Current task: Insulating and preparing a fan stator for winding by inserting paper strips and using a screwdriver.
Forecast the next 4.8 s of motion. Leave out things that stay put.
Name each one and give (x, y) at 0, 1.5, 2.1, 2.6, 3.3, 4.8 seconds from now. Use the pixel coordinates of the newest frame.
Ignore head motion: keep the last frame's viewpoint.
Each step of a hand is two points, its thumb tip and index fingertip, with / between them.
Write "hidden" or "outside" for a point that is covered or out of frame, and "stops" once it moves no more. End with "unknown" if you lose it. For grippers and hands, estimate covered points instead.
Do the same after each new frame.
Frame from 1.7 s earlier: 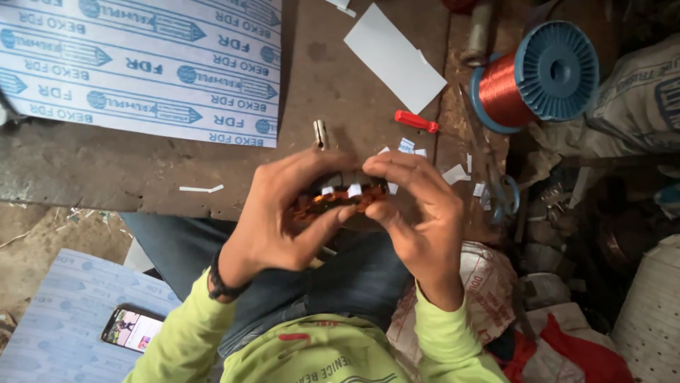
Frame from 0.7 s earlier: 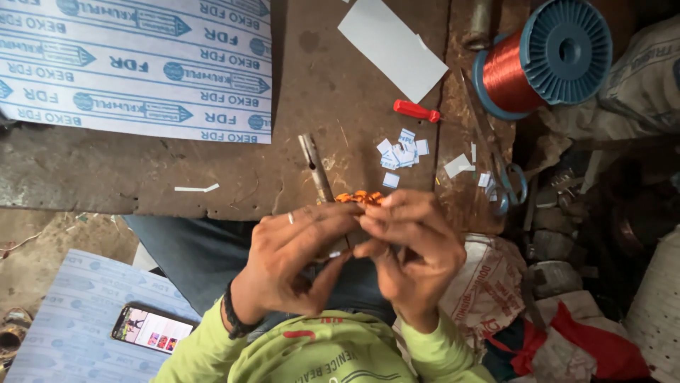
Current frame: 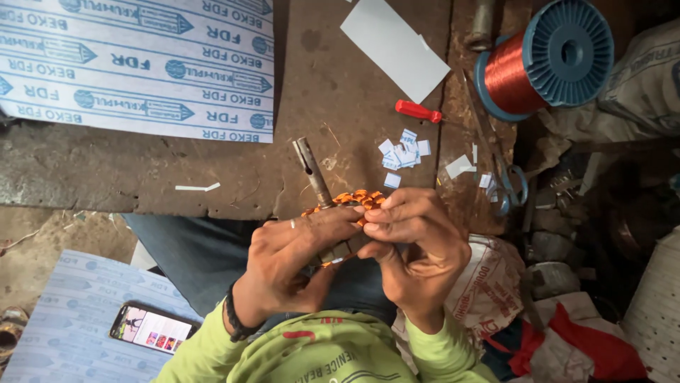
copper-wound fan stator with shaft: (342, 226) (325, 195) (331, 196) (332, 196) (333, 192) (341, 188)
red-handled screwdriver: (435, 116) (435, 125) (473, 191) (451, 144) (431, 121) (467, 143)
left hand: (336, 255)/(352, 228) (329, 199)/(324, 157) (345, 199)/(349, 138) (339, 197)/(346, 153) (336, 193)/(347, 150) (351, 190)/(346, 148)
right hand: (352, 239)/(369, 228) (420, 125)/(416, 93) (497, 198)/(499, 179) (490, 139)/(478, 108) (497, 105)/(445, 129) (561, 138)/(511, 142)

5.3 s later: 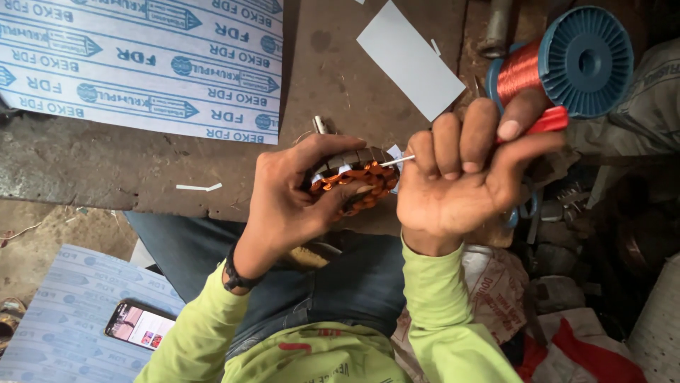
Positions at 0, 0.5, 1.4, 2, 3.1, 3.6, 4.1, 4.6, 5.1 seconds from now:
copper-wound fan stator with shaft: (348, 181) (348, 180) (348, 186) (355, 178) (351, 189) (350, 190) (354, 190) (351, 196) (352, 197)
red-handled screwdriver: (467, 143) (477, 165) (465, 104) (441, 126) stops
small white insulation paper strip: hidden hidden hidden hidden (394, 166) (399, 172) (403, 175) (399, 187) (392, 191)
left hand: (358, 183)/(358, 142) (360, 185)/(360, 144) (356, 186)/(351, 147) (355, 179)/(354, 115) (381, 176)/(372, 167) (380, 177)/(380, 167) (385, 181)/(386, 172) (389, 193)/(387, 181) (388, 191)/(379, 185)
right hand: (559, 143)/(499, 141) (552, 187)/(484, 172) (438, 96)/(440, 90) (387, 232)/(388, 210) (401, 169)/(401, 164) (400, 172)/(406, 162) (400, 174)/(412, 169) (398, 181)/(413, 182) (390, 185)/(402, 192)

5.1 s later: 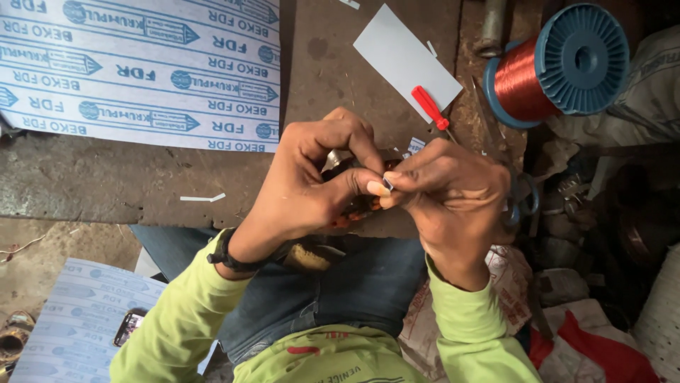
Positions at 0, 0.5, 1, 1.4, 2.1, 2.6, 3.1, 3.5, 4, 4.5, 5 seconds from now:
copper-wound fan stator with shaft: (348, 191) (343, 194) (354, 194) (353, 193) (348, 195) (342, 195) (344, 197) (343, 186) (339, 207) (340, 218) (348, 217)
small white insulation paper strip: (388, 184) (377, 182) (396, 161) (393, 163) (379, 166) (370, 170) (369, 176) (365, 169) (357, 215) (359, 230) hidden
left hand: (384, 183)/(374, 178) (373, 182)/(369, 179) (346, 123)/(365, 138) (333, 122)/(362, 139) (345, 123)/(360, 139) (348, 122)/(363, 142) (349, 128)/(356, 149) (355, 165)/(352, 150) (361, 226)/(356, 190) (361, 241)/(362, 207) (360, 247)/(361, 214)
right hand: (386, 179)/(398, 185) (365, 203)/(381, 161) (403, 149)/(409, 150) (404, 147)/(407, 151) (399, 153)/(393, 155) (395, 163)/(375, 162) (392, 168)/(377, 161) (363, 183)/(371, 144) (366, 216)/(373, 188) (367, 228)/(387, 211) (377, 229)/(389, 222)

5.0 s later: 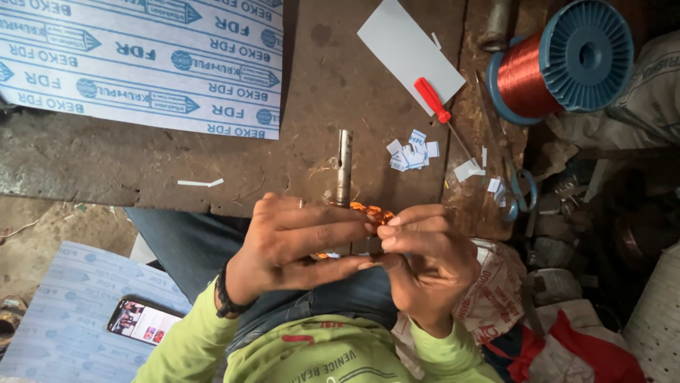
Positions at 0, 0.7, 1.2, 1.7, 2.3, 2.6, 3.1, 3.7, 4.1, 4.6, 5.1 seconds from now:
copper-wound fan stator with shaft: (348, 232) (346, 233) (342, 229) (341, 196) (347, 193) (348, 193) (348, 193) (352, 195) (350, 194) (344, 195) (341, 199)
red-handled screwdriver: (443, 115) (443, 115) (443, 115) (438, 119) (442, 238) (429, 245) (417, 259) (400, 262) (384, 265) (427, 271) (468, 123)
left hand: (360, 263)/(362, 231) (367, 273)/(364, 222) (364, 248)/(368, 218) (349, 198)/(350, 153) (362, 196)/(360, 151) (360, 195)/(359, 152) (360, 194)/(359, 152) (354, 198)/(358, 156) (354, 198)/(358, 159) (351, 198)/(351, 154) (335, 191)/(337, 158)
right hand: (377, 244)/(391, 239) (374, 239)/(386, 235) (367, 235)/(384, 227) (425, 111)/(434, 90) (453, 275)/(492, 256) (439, 281)/(450, 268) (411, 296)/(432, 294) (380, 265)/(397, 278) (367, 263)/(383, 276) (399, 305)/(409, 310) (418, 188)/(439, 142)

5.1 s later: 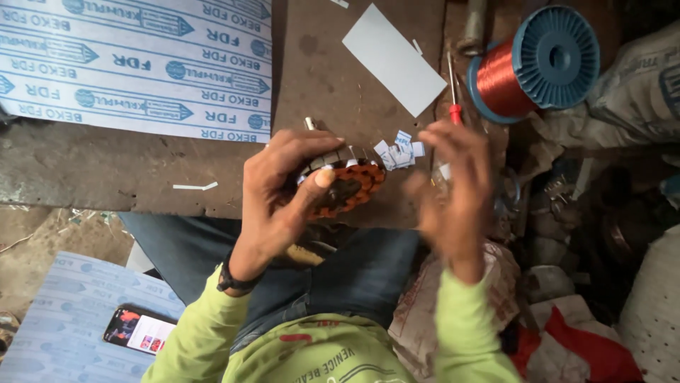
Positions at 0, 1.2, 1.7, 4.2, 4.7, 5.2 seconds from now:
copper-wound fan stator with shaft: (339, 182) (319, 144) (318, 144) hidden hidden hidden
left hand: (333, 172)/(334, 144) (311, 128)/(312, 117) (317, 133)/(325, 118) unknown
right hand: (411, 173)/(430, 129) (373, 210)/(411, 179) (376, 178)/(384, 166) (369, 228)/(396, 197) (369, 287)/(392, 257) (371, 248)/(392, 226)

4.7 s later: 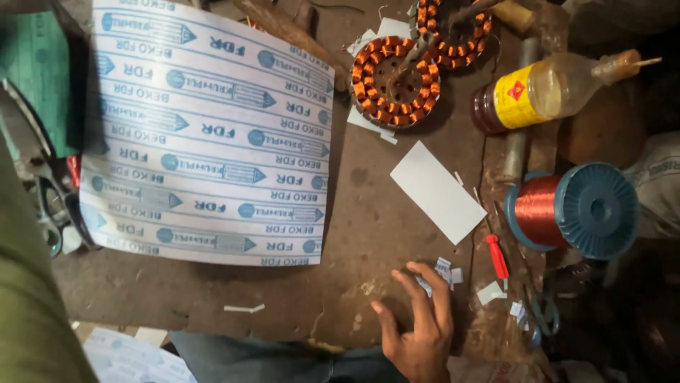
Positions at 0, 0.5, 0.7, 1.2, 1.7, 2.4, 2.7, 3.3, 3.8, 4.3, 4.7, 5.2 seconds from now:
red-handled screwdriver: (492, 240) (492, 240) (492, 240) (492, 240) (492, 240) (492, 240) (492, 240) (492, 240) (462, 181) (459, 209) (471, 218) (495, 225)
copper-wound fan stator with shaft: hidden (173, 19) (349, 228) (349, 227) (357, 220) (353, 214) (351, 219) (353, 224) (350, 228) (351, 228) (352, 233) (346, 234)
white rectangular paper sheet: (438, 193) (438, 193) (438, 193) (438, 193) (438, 193) (438, 193) (438, 193) (438, 193) (438, 193) (417, 136) (418, 137) (399, 142)
right hand: (378, 300)/(399, 272) (380, 261)/(399, 242) (391, 290)/(444, 253) (365, 220)/(374, 191) (367, 209)/(384, 176) (369, 211)/(373, 194) (364, 222)/(368, 206) (370, 228)/(369, 214) (463, 196)/(472, 179) (479, 192)/(485, 181) (472, 214)/(475, 205) (521, 243)/(536, 217)

